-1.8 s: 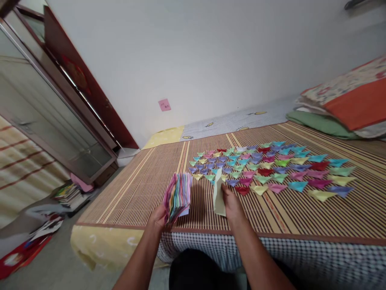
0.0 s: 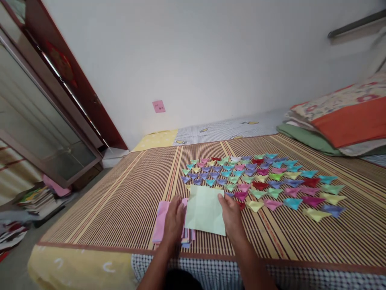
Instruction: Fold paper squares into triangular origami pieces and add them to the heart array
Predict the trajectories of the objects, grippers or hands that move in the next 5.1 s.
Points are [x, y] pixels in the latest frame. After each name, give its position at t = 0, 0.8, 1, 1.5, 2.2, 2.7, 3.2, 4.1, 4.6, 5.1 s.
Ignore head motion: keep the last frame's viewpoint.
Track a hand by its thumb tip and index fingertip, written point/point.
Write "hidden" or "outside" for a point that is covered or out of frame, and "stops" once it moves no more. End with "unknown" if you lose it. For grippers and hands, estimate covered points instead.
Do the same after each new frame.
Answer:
light green paper square: [204, 209] [198, 186] [196, 184] [192, 174] [190, 176] [189, 183] [187, 181] [189, 174] stops
right hand: [216, 193]/[216, 195] [209, 180]/[213, 186] [207, 178]/[211, 182] [207, 178]/[211, 183] [201, 180]/[206, 174] [200, 181]/[205, 188] [206, 182]/[204, 174] [201, 183]/[203, 189] stops

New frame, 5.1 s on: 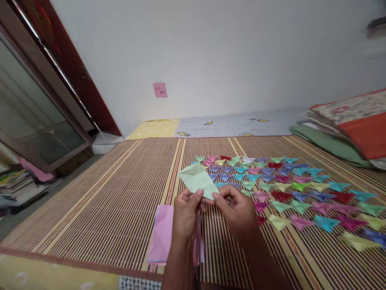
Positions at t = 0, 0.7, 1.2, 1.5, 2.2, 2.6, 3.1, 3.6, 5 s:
light green paper square: [200, 180] [206, 183] [208, 183] [204, 180] [215, 189] [212, 190] [207, 187] [212, 185] [218, 190]
left hand: [207, 188]/[206, 190] [213, 191]/[210, 188] [208, 188]/[209, 194] [205, 187]/[206, 193] [203, 189]/[207, 188] [200, 191]/[208, 188] [201, 187]/[185, 173] [213, 190]/[211, 199] [222, 200]/[215, 200]
right hand: [214, 193]/[218, 201] [217, 189]/[216, 192] [218, 188]/[218, 193] [210, 196]/[213, 200] [228, 190]/[231, 174] [230, 196]/[219, 198] [222, 197]/[215, 199] [220, 192]/[226, 202] [220, 190]/[220, 195]

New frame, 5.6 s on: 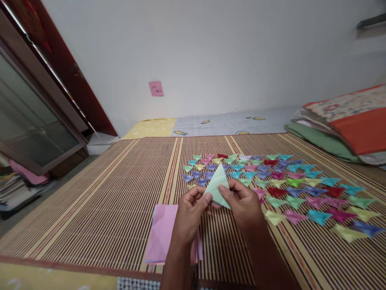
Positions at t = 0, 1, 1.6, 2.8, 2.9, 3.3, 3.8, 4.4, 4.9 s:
light green paper square: [218, 187] [204, 194] [213, 203] [212, 194] [213, 191] [208, 191] [195, 195] [201, 196] [208, 195]
left hand: [213, 192]/[213, 198] [200, 190]/[201, 197] [209, 197]/[210, 205] [203, 186]/[202, 183] [203, 185]/[202, 180] [207, 193]/[206, 180] [199, 198]/[201, 184] [201, 199]/[204, 189] [209, 200]/[199, 178]
right hand: [218, 187]/[219, 193] [223, 185]/[218, 188] [217, 189]/[216, 194] [215, 191]/[217, 200] [217, 189]/[218, 199] [213, 194]/[207, 193] [207, 196]/[199, 197] [220, 186]/[210, 182] [217, 186]/[216, 188]

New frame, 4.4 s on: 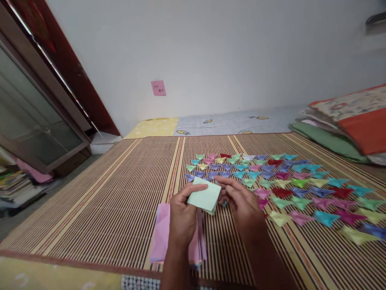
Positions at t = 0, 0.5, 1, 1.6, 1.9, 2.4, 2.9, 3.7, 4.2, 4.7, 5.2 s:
light green paper square: [205, 195] [213, 195] [208, 199] [217, 197] [218, 199] [220, 210] [225, 210] [204, 204] [204, 205] [206, 207] [202, 202]
left hand: [205, 198]/[208, 188] [213, 200]/[203, 178] [202, 188]/[204, 193] [215, 196]/[215, 203] [216, 195]/[215, 205] [218, 202]/[216, 214] [215, 202]/[211, 196] [192, 186]/[203, 195] [192, 185]/[204, 198] [203, 205]/[206, 200] [206, 197]/[203, 198]
right hand: [224, 185]/[214, 182] [221, 185]/[221, 188] [212, 190]/[214, 192] [222, 183]/[224, 189] [217, 186]/[220, 191] [216, 188]/[218, 197] [218, 188]/[222, 197] [211, 203]/[207, 196] [210, 208]/[209, 207] [212, 196]/[214, 204] [209, 196]/[210, 202]

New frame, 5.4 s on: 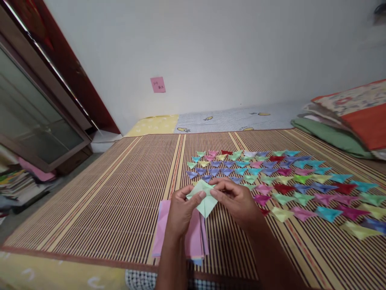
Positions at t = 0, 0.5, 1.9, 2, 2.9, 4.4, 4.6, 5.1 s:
light green paper square: [204, 198] [208, 203] [209, 204] [209, 204] [205, 204] [206, 205] stops
left hand: [206, 192]/[204, 194] [214, 199]/[209, 201] [216, 200]/[209, 203] [216, 200]/[210, 203] [211, 199]/[205, 204] [209, 197]/[208, 204] [211, 197]/[209, 204] [212, 200]/[210, 207]

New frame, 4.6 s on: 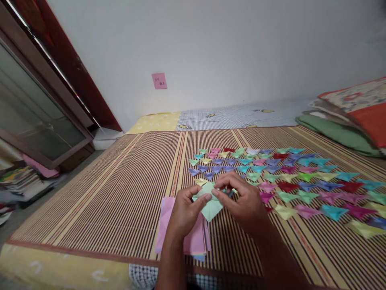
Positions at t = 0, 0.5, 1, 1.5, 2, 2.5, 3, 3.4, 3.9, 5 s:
light green paper square: [210, 201] [211, 203] [209, 200] [201, 195] [198, 193] [197, 191] [199, 192] [198, 191] [202, 196] [201, 202]
left hand: [214, 194]/[212, 201] [215, 197]/[213, 204] [212, 195]/[210, 200] [204, 188]/[201, 194] [199, 187]/[199, 189] [201, 186]/[195, 193] [201, 185]/[191, 192] [202, 185]/[190, 179] [206, 187]/[199, 191] [201, 187]/[198, 189]
right hand: [216, 188]/[219, 192] [215, 190]/[217, 190] [214, 189]/[214, 190] [209, 189]/[211, 193] [208, 187]/[208, 192] [207, 186]/[212, 193] [208, 185]/[212, 193] [208, 187]/[211, 186] [209, 184]/[207, 192] [205, 186]/[204, 196]

